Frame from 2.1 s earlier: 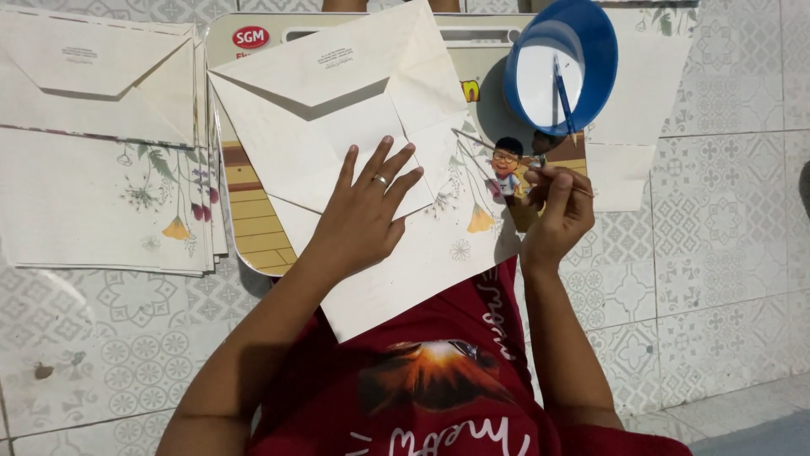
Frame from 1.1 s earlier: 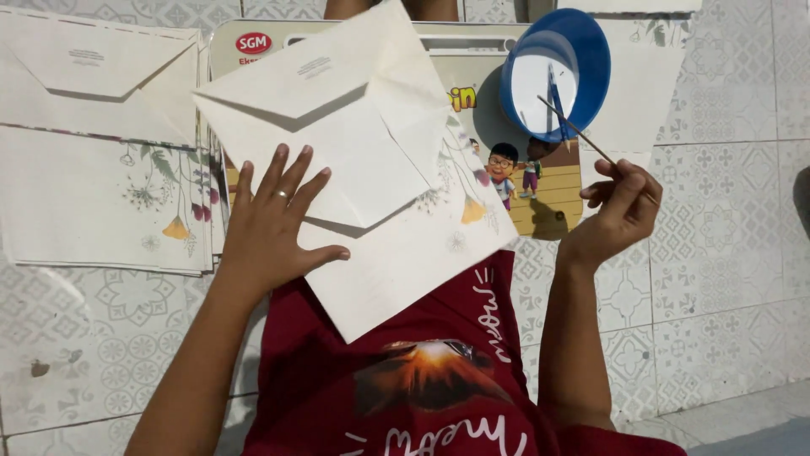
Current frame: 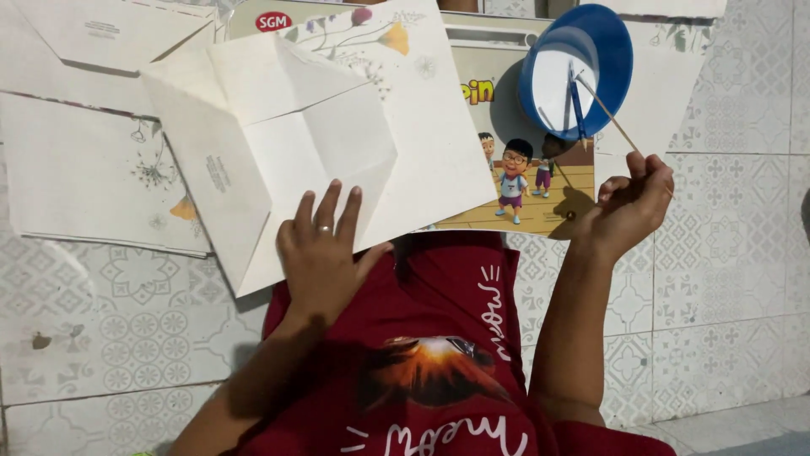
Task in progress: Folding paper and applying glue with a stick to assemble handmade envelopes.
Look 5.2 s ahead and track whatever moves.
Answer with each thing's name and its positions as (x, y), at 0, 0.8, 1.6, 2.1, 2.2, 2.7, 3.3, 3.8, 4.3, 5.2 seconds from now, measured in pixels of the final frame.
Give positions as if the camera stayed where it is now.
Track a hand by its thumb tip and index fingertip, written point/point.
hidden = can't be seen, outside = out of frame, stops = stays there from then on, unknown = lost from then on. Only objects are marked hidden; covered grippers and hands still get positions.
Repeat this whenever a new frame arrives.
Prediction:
white floral paper envelope: (323, 133) (351, 121) (361, 115) (365, 111) stops
thin wooden glue stick: (613, 120) (468, 184) (464, 220) (590, 151) (593, 150) (590, 145) (488, 191) (484, 220) (621, 153) (629, 131)
left hand: (392, 243)/(352, 188) (375, 195)/(394, 162) (385, 231)/(392, 170) (409, 224)/(398, 161) (411, 224)/(396, 161) (417, 241)/(395, 165) (413, 244)/(400, 170) (410, 243)/(400, 169) (411, 239)/(398, 164) (409, 238)/(395, 164)
right hand: (670, 172)/(655, 156) (547, 186)/(525, 187) (531, 212)/(510, 218) (638, 170)/(622, 164) (635, 167)/(619, 161) (655, 173)/(638, 162) (553, 184)/(532, 187) (546, 202)/(528, 208) (689, 186)/(673, 176) (684, 163)/(670, 149)

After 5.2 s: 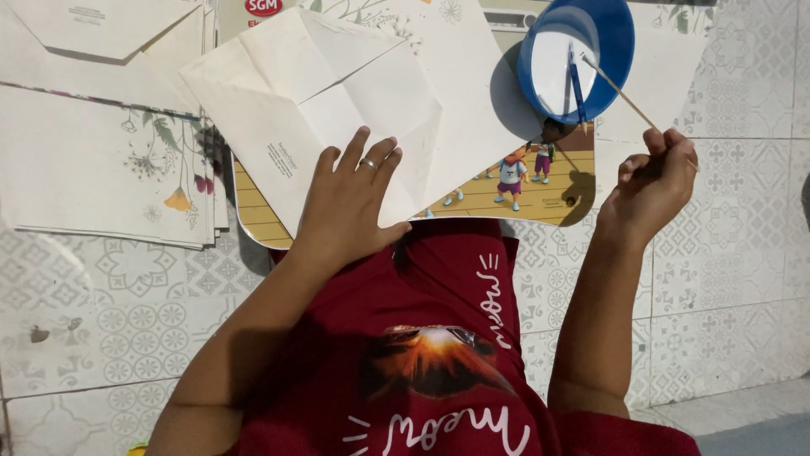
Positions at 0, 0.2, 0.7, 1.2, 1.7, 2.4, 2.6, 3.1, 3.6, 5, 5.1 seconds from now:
white floral paper envelope: (358, 91) (360, 89) (361, 88) (363, 89) (365, 91) (356, 115) (365, 112) (337, 133) (342, 154) (361, 167) (360, 167)
thin wooden glue stick: (637, 110) (551, 178) (499, 181) (513, 151) (502, 180) (618, 114) stops
left hand: (406, 225)/(390, 148) (406, 227)/(393, 153) (405, 227)/(394, 152) (405, 229)/(394, 153) (401, 232)/(393, 156) (365, 257)/(335, 223) (345, 241)/(327, 200) (219, 167)/(231, 124) (218, 143)/(242, 96) (343, 115)/(341, 59) (317, 117)/(366, 99)
right hand: (690, 146)/(676, 131) (627, 163)/(603, 164) (553, 174)/(531, 178) (566, 153)/(540, 155) (557, 174)/(533, 177) (677, 207)/(726, 208) (479, 197)/(472, 149) (421, 259)/(411, 226) (466, 220)/(465, 200) (405, 79)/(429, 38) (397, 67)/(418, 32)

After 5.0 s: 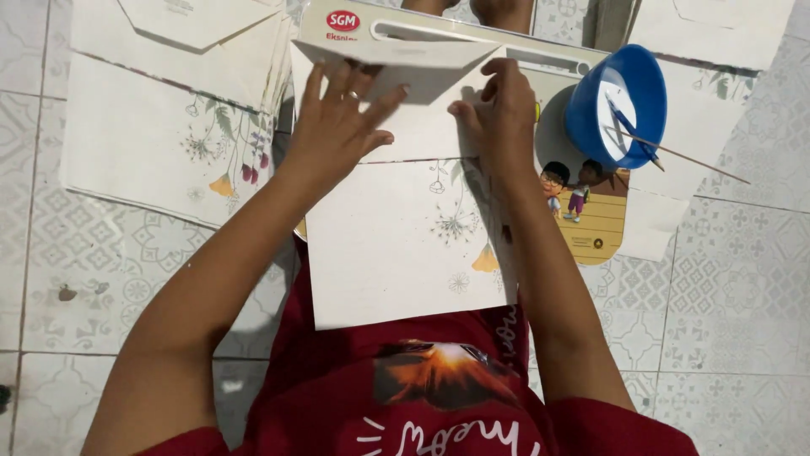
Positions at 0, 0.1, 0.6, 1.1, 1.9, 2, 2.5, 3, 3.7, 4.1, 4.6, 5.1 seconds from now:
left hand: (393, 132)/(401, 83) (370, 130)/(418, 119) (428, 140)/(435, 123) (423, 141)/(445, 127) (422, 143)/(443, 123) (424, 144)/(444, 120) (424, 142)/(439, 117) (365, 201)/(357, 158) (365, 196)/(345, 174) (362, 211)/(347, 190) (358, 203)/(350, 174) (380, 170)/(370, 131)
right hand: (454, 106)/(483, 74) (448, 95)/(474, 67) (499, 148)/(513, 132) (448, 148)/(452, 116) (481, 185)/(484, 155) (466, 171)/(464, 144) (481, 164)/(484, 147) (455, 155)/(455, 129) (332, 183)/(309, 169) (337, 178)/(318, 160) (344, 172)/(326, 152) (409, 144)/(405, 110)

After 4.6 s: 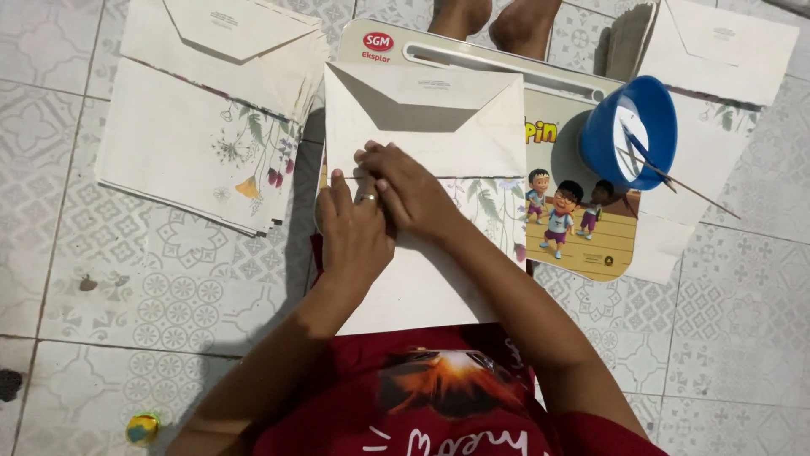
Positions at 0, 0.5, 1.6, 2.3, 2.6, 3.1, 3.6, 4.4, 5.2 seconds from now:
white floral paper envelope: (425, 196) (424, 191) (390, 177) (387, 175) (385, 173) (385, 174) (386, 181) (357, 153) (355, 155)
thin wooden glue stick: (677, 181) (677, 181) (677, 181) (677, 181) (677, 181) (677, 181) (677, 181) (677, 181) (723, 186)
left hand: (381, 213)/(376, 184) (406, 183)/(400, 144) (462, 168)/(454, 116) (473, 181)/(455, 118) (471, 183)/(454, 120) (458, 166)/(449, 122) (392, 147)/(365, 96) (517, 193)/(516, 129) (494, 233)/(498, 182)
right hand: (376, 183)/(358, 162) (439, 159)/(435, 126) (475, 137)/(479, 132) (480, 167)/(484, 156) (490, 195)/(495, 196) (481, 188)/(478, 168) (465, 173)/(463, 140) (692, 266)/(667, 256) (778, 230)/(762, 215)

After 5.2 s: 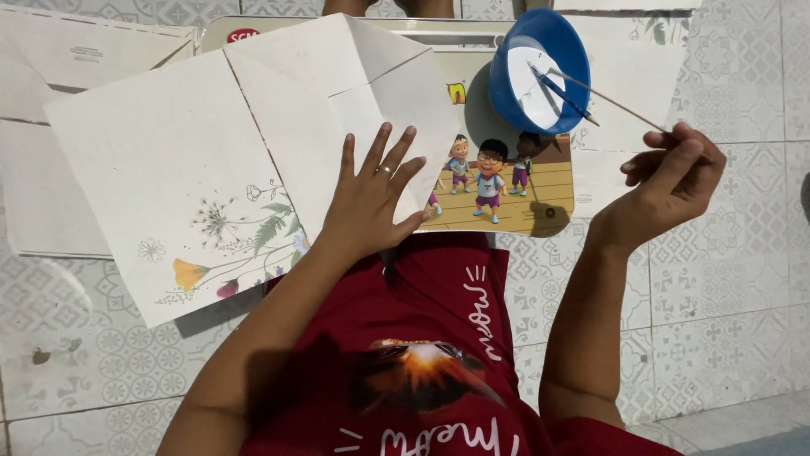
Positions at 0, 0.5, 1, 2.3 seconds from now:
white floral paper envelope: (259, 162) (258, 163) (256, 162) (246, 153)
thin wooden glue stick: (626, 110) (619, 116) (620, 108) (511, 186)
left hand: (429, 210)/(421, 156) (432, 209)/(422, 154) (430, 209)/(421, 154) (407, 188)/(416, 152)
right hand: (697, 144)/(679, 131) (697, 135)/(672, 130) (712, 134)/(687, 128) (580, 170)/(562, 171)

